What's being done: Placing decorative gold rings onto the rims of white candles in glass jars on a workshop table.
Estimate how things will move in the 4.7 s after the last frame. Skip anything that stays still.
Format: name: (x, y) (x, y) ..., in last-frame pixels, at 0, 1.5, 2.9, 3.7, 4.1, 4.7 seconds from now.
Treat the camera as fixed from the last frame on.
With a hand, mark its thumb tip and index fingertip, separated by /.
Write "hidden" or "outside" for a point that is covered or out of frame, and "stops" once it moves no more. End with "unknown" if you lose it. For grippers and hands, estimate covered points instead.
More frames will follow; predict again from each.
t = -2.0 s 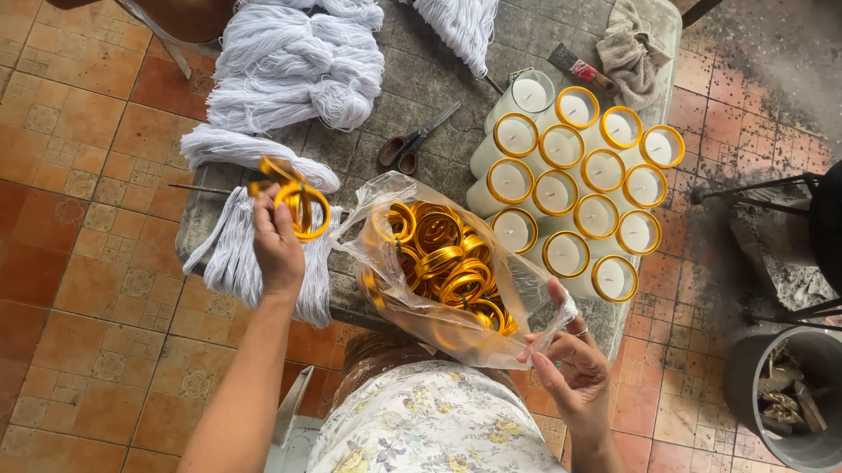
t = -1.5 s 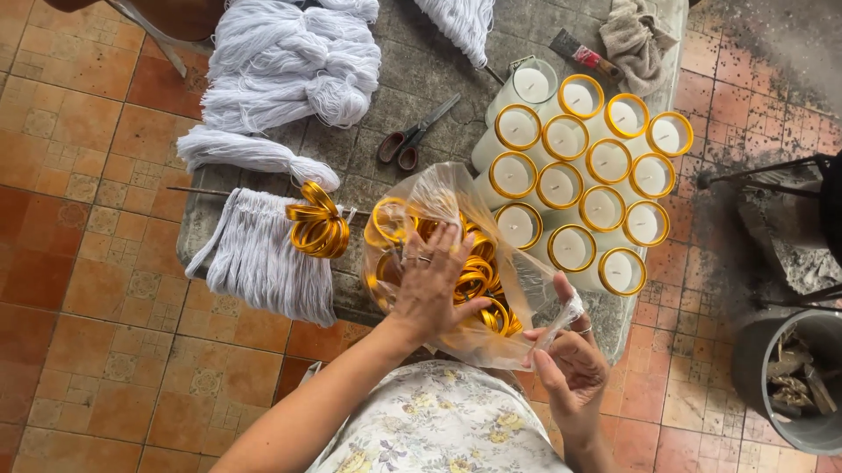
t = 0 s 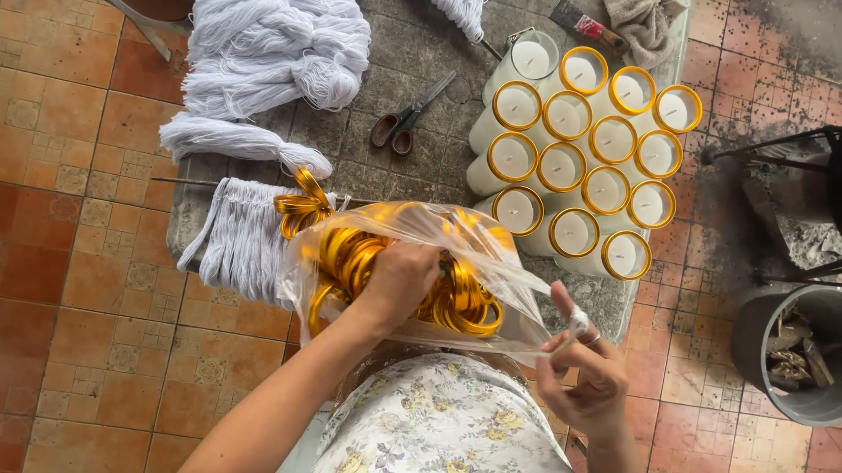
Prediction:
left hand: (434, 261)/(445, 256) (351, 312)/(332, 299) (354, 364)/(350, 361) (341, 397)/(351, 411) (342, 380)/(342, 401) (344, 369)/(330, 372)
right hand: (538, 359)/(551, 381) (482, 404)/(499, 415) (427, 333)/(425, 321) (427, 336)/(442, 314) (365, 357)/(357, 356) (381, 334)/(381, 323)

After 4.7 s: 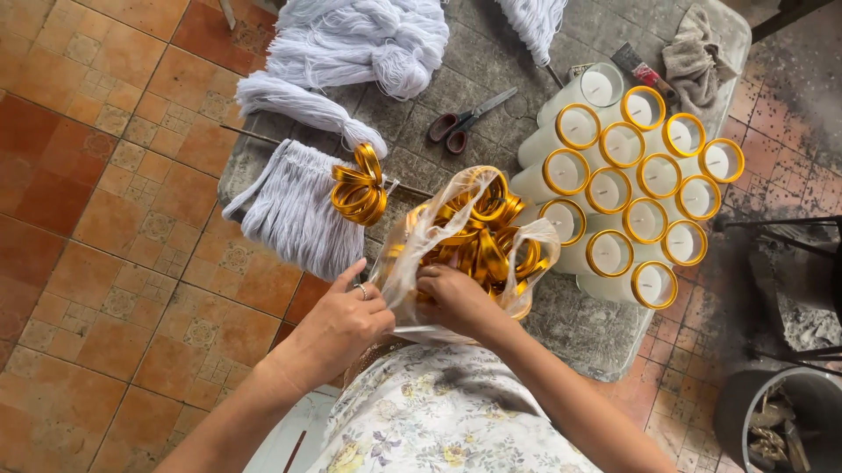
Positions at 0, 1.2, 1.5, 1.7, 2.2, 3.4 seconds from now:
clear plastic bag of gold rings: (463, 250) (464, 254) (460, 242) (460, 244) (462, 244) (526, 250)
left hand: (395, 326)/(380, 327) (396, 325)/(385, 320) (452, 297)/(444, 297) (411, 276)/(410, 278) (426, 296)/(416, 278) (508, 185)/(515, 202)
right hand: (420, 308)/(421, 299) (470, 297)/(452, 285) (473, 294)/(454, 286) (476, 299)/(465, 289) (484, 284)/(475, 268) (739, 349)/(714, 322)

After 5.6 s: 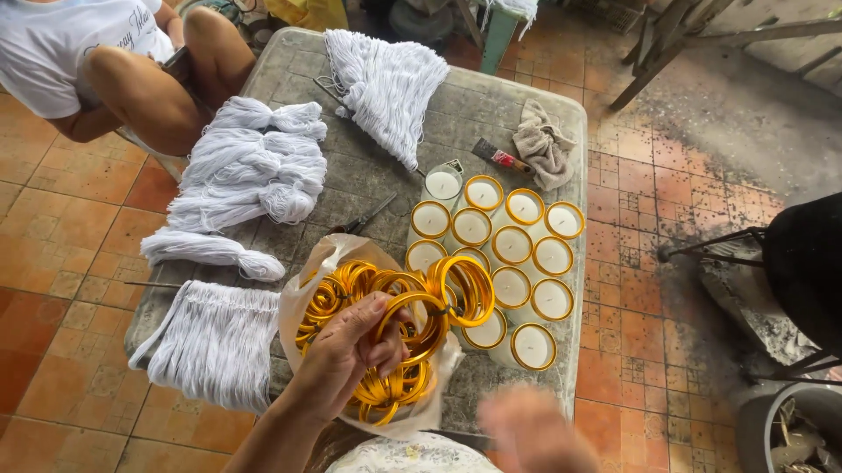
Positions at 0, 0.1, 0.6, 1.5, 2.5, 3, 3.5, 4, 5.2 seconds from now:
clear plastic bag of gold rings: (362, 335) (362, 335) (362, 335) (362, 335) (362, 335) (362, 335) (362, 335) (362, 335) (377, 323)
tied bundle of gold rings: (434, 305) (434, 307) (394, 310) (387, 288) (456, 328) (466, 347) (425, 348) (392, 355) (378, 332)
scissors with dark red-black handles: (360, 221) (360, 221) (360, 221) (367, 221) (375, 431) (401, 442) (338, 394) (286, 301) (284, 299)
left hand: (379, 301)/(406, 323) (377, 301)/(395, 323) (345, 281)/(339, 303) (347, 243)/(342, 218) outside/(355, 464) outside (317, 371)/(341, 382) (264, 324)/(253, 321) (303, 328)/(321, 299)
right hand: (503, 408)/(502, 403) (503, 357)/(511, 337) (427, 315)/(454, 289) (381, 310)/(384, 300) (413, 349)/(442, 330) (421, 359)/(444, 351) (384, 372)/(400, 362) (349, 393)/(365, 371) (367, 363)/(378, 351)

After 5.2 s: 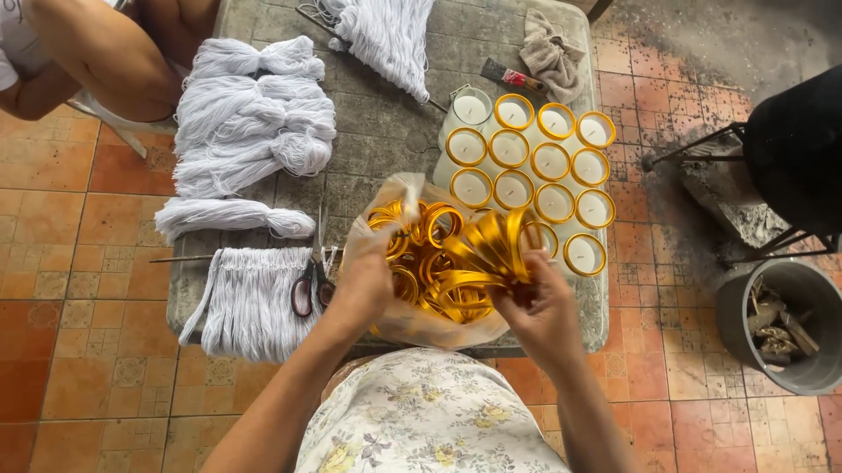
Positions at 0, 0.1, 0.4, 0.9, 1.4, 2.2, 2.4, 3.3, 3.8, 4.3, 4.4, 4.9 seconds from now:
tied bundle of gold rings: (489, 255) (448, 259) (433, 252) (446, 254) hidden hidden hidden hidden hidden hidden hidden hidden
single gold ring: hidden hidden hidden hidden (442, 246) (472, 103) stops
left hand: (391, 269)/(397, 239) (387, 239)/(405, 242) (419, 255)/(403, 242) (421, 254)/(412, 246) (450, 248)/(452, 251) (473, 106)/(471, 113) (475, 112)/(475, 106) (463, 85)/(455, 94) (468, 78)/(461, 88) (473, 82)/(456, 85) (479, 70)/(462, 77) (451, 245)/(440, 245)
right hand: (486, 286)/(494, 273) (449, 277)/(457, 269) (442, 258)/(442, 250) (474, 270)/(493, 243) (454, 259)/(469, 228) (516, 73)/(511, 71) (489, 71)/(485, 72) (482, 77)/(480, 76) (486, 74)/(486, 79) (489, 81)/(493, 66) (509, 72)/(516, 50) (548, 254)/(529, 251)

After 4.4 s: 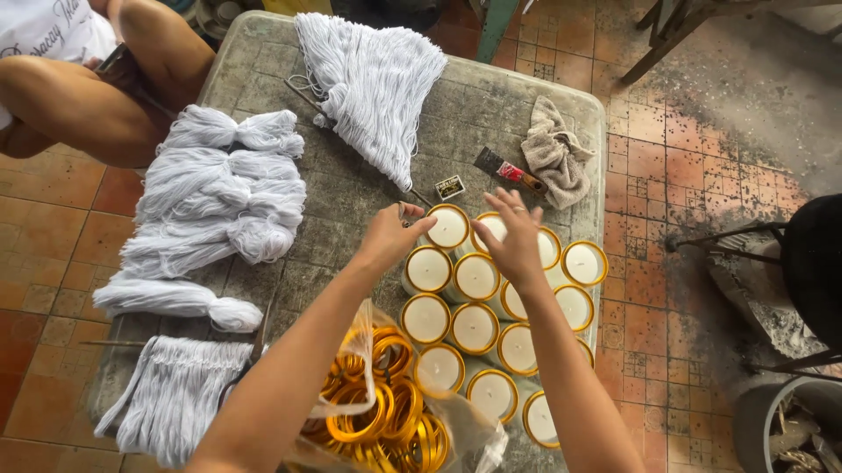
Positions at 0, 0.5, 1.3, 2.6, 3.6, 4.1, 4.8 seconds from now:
clear plastic bag of gold rings: (388, 401) (371, 403) (341, 468) outside outside outside outside
left hand: (433, 223)/(419, 219) outside outside outside (260, 380)/(273, 364) (224, 434)/(237, 423) outside
right hand: (471, 225)/(484, 197) outside/(456, 464) outside outside outside outside outside

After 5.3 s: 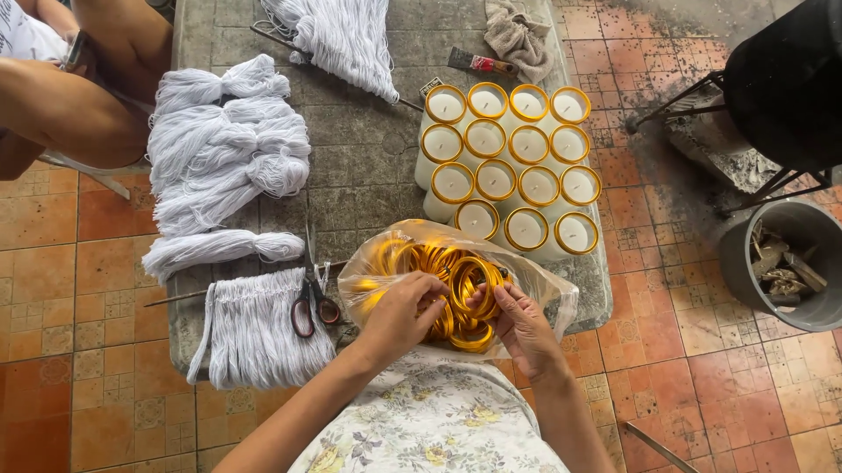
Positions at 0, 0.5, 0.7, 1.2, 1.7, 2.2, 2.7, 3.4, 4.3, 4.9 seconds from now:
stack of loose gold rings: (476, 286) (472, 281) (480, 280) (477, 280) (479, 285) (513, 288) (476, 290) (478, 291) (474, 300) (476, 304)
left hand: (444, 304)/(446, 294) (475, 295)/(465, 288) (471, 304)/(468, 296) (467, 308)/(465, 298) (476, 313)/(480, 296) (442, 310)/(448, 303) (449, 267)/(448, 257) (476, 336)/(472, 248) (473, 345)/(470, 264) (462, 341)/(474, 267)
right hand: (498, 290)/(481, 287) (467, 314)/(460, 299) (466, 311)/(464, 298) (468, 316)/(467, 304) (460, 318)/(463, 299) (530, 297)/(525, 290) (494, 307)/(486, 292) (483, 318)/(482, 286) (482, 318)/(480, 291) (500, 326)/(482, 303)

